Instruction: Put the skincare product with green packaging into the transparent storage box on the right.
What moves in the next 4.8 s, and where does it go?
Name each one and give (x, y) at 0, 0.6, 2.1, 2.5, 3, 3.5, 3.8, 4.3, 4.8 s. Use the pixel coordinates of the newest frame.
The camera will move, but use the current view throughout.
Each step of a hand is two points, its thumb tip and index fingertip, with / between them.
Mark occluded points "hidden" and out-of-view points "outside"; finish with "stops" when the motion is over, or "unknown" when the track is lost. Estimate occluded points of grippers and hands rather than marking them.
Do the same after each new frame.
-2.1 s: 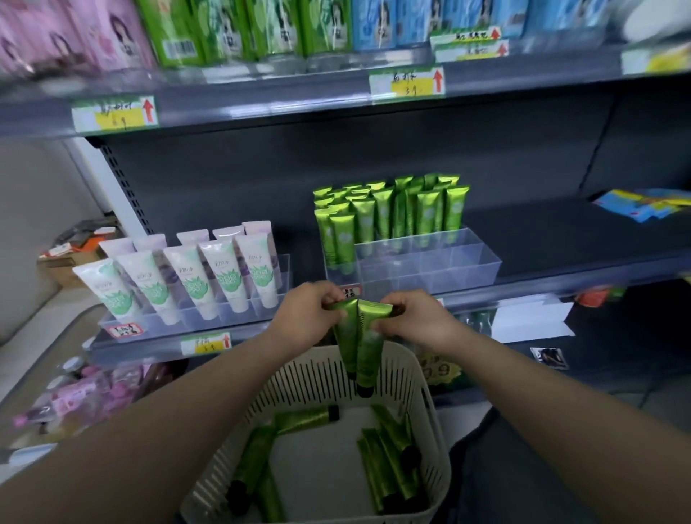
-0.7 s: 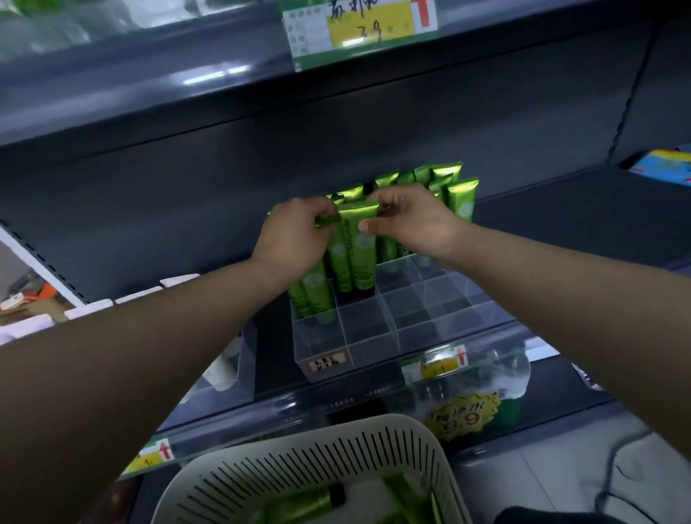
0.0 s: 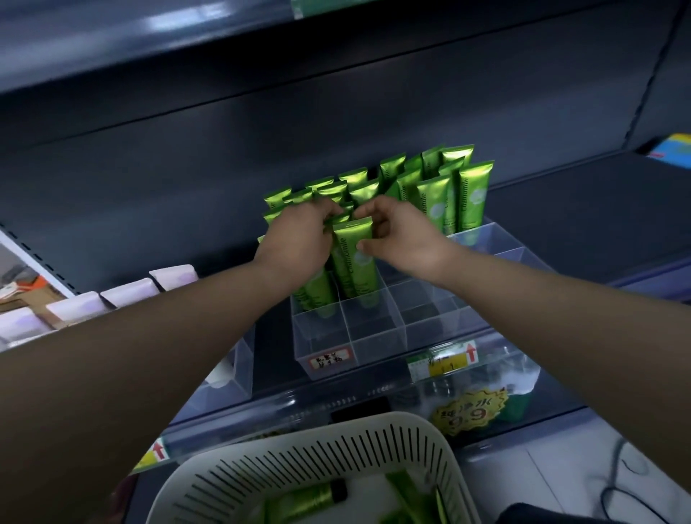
left hand: (322, 227)/(340, 203) (326, 240)/(325, 183) outside/(250, 486) outside/(257, 511) outside/(331, 513) outside outside outside outside
right hand: (355, 244)/(352, 215) (350, 262)/(344, 185) outside/(326, 489) outside/(359, 510) outside/(380, 509) outside/(387, 521) outside/(387, 521) outside/(383, 516) outside

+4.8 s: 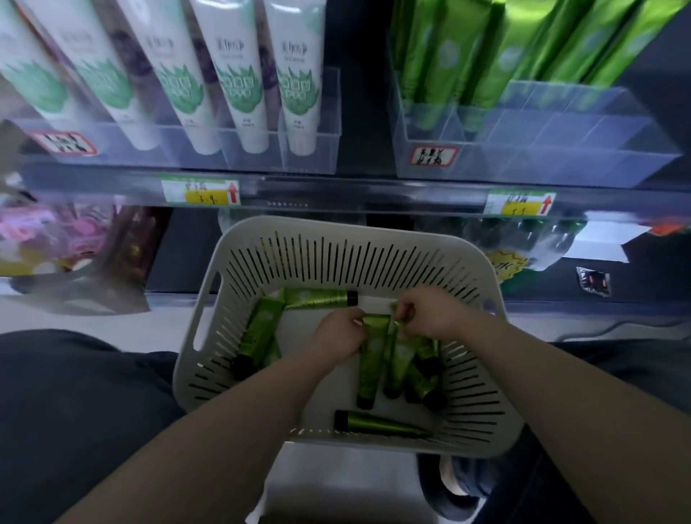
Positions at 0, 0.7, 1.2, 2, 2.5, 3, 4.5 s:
green tube with black cap: (370, 359) (431, 318) (582, 202) outside outside (554, 48) hidden
green tube with black cap: (401, 359) (462, 303) (582, 216) (655, 61) (610, 10) (557, 68) (545, 72)
left hand: (366, 332)/(372, 328) (424, 268)/(425, 256) (541, 149)/(548, 149) outside outside (551, 10)/(552, 2) (533, 77)/outside
right hand: (396, 337)/(394, 322) (458, 268)/(469, 257) (591, 156)/(589, 152) outside outside outside (531, 85)/outside

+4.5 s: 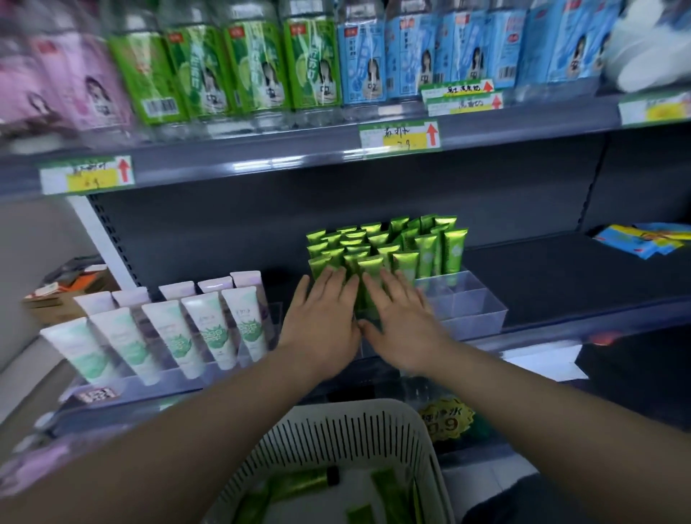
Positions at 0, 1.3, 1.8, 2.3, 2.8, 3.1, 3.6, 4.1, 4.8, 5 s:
green tube with black cap: (250, 508) (250, 508) (250, 508) outside outside outside outside outside (342, 431) (372, 395)
green tube with black cap: (362, 515) (362, 515) (362, 515) (362, 515) outside outside outside outside (383, 461) (407, 419)
left hand: (359, 313)/(356, 264) (297, 483)/(292, 437) outside/(285, 505) (266, 505)/(265, 498) (262, 512)/(266, 497) (257, 506)/(259, 501) (253, 508)/(256, 506) (243, 517)/(253, 518) (346, 388)/(360, 382) (369, 350)/(382, 348)
right hand: (360, 316)/(364, 266) (338, 487)/(332, 432) (334, 514)/(327, 466) (352, 521)/(347, 487) outside/(353, 510) outside/(356, 513) outside/(352, 516) (364, 517)/(353, 504) (381, 412)/(373, 408) (402, 371)/(393, 370)

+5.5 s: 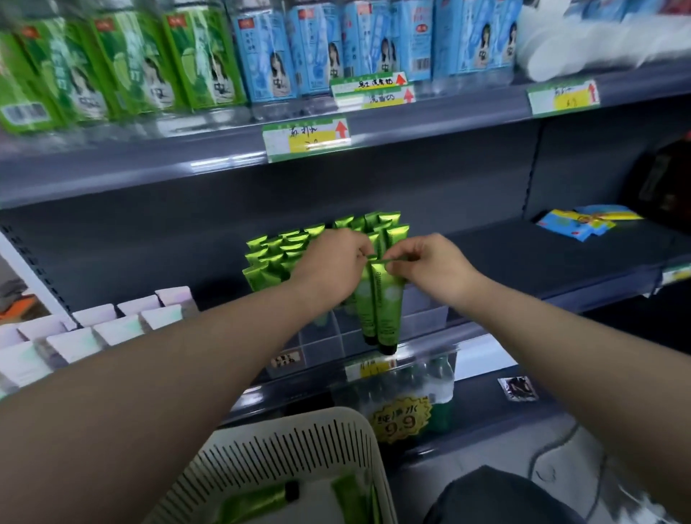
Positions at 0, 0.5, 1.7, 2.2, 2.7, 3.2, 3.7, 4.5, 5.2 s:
green tube with black cap: (365, 303) (373, 256) (367, 277) (366, 272) (365, 268) (365, 268) (365, 268) hidden hidden
green tube with black cap: (388, 306) (392, 260) (382, 275) stops
left hand: (360, 253)/(372, 251) (371, 217)/(381, 214) (361, 235)/(367, 231) (351, 272)/(353, 242) (296, 354)/(291, 299) (243, 467)/(229, 397) (209, 513)/(205, 458) outside (216, 518)/(216, 515)
right hand: (386, 263)/(380, 263) (393, 224)/(387, 223) (383, 251)/(372, 235) (360, 292)/(362, 238) (311, 364)/(310, 287) (264, 477)/(258, 387) outside/(255, 457) (256, 517)/(248, 499) (252, 510)/(243, 497)

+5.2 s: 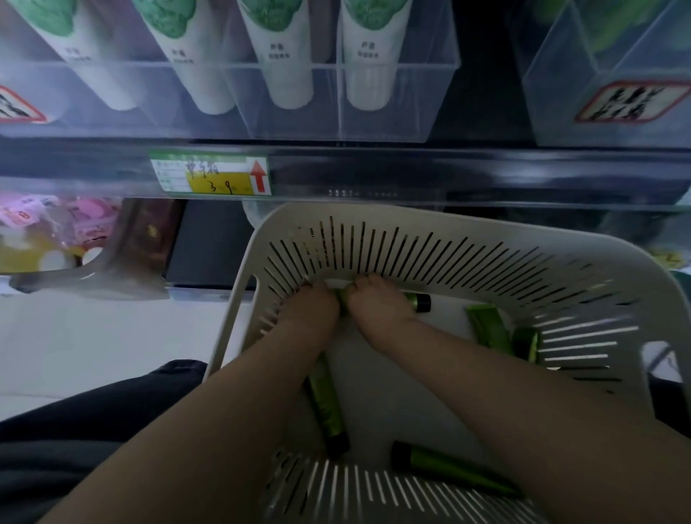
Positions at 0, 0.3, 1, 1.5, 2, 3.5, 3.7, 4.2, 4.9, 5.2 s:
green tube with black cap: hidden hidden (294, 384) (304, 377) (355, 357) hidden hidden outside outside outside
green tube with black cap: (383, 301) (388, 312) (385, 338) (407, 361) (445, 360) hidden hidden outside outside outside
left hand: (322, 297)/(318, 291) (321, 311)/(320, 290) (315, 333)/(321, 307) (337, 324)/(337, 316) (374, 323)/(382, 322) unknown
right hand: (366, 303)/(352, 285) (371, 311)/(359, 294) (373, 330)/(373, 313) (384, 340)/(389, 345) (433, 313)/(437, 326) unknown

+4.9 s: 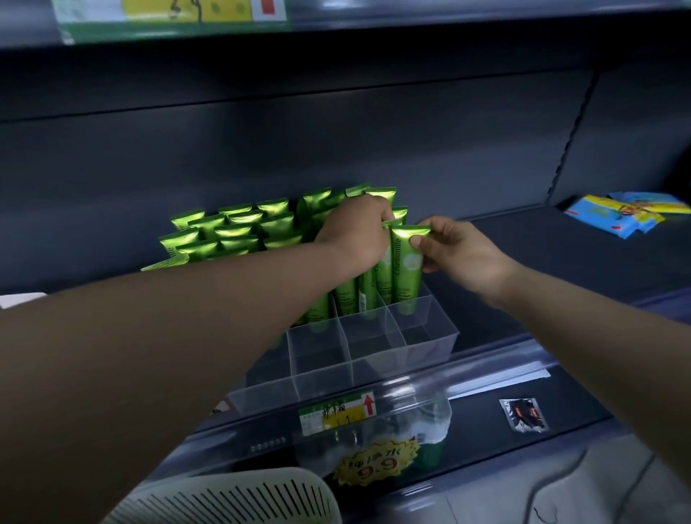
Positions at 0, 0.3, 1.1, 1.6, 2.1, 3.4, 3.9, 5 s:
green tube with black cap: (383, 268) (384, 270) (376, 275) (369, 279) (369, 279) hidden hidden hidden
green tube with black cap: (407, 266) (406, 269) (403, 278) (401, 285) (401, 285) hidden hidden hidden
left hand: (379, 224)/(391, 220) (380, 222)/(392, 210) (333, 307)/(339, 226) (191, 443)/(190, 305) outside/(60, 492) outside outside outside
right hand: (411, 237)/(407, 241) (406, 243)/(404, 229) (342, 304)/(364, 227) (180, 461)/(214, 315) outside/(121, 496) outside outside outside

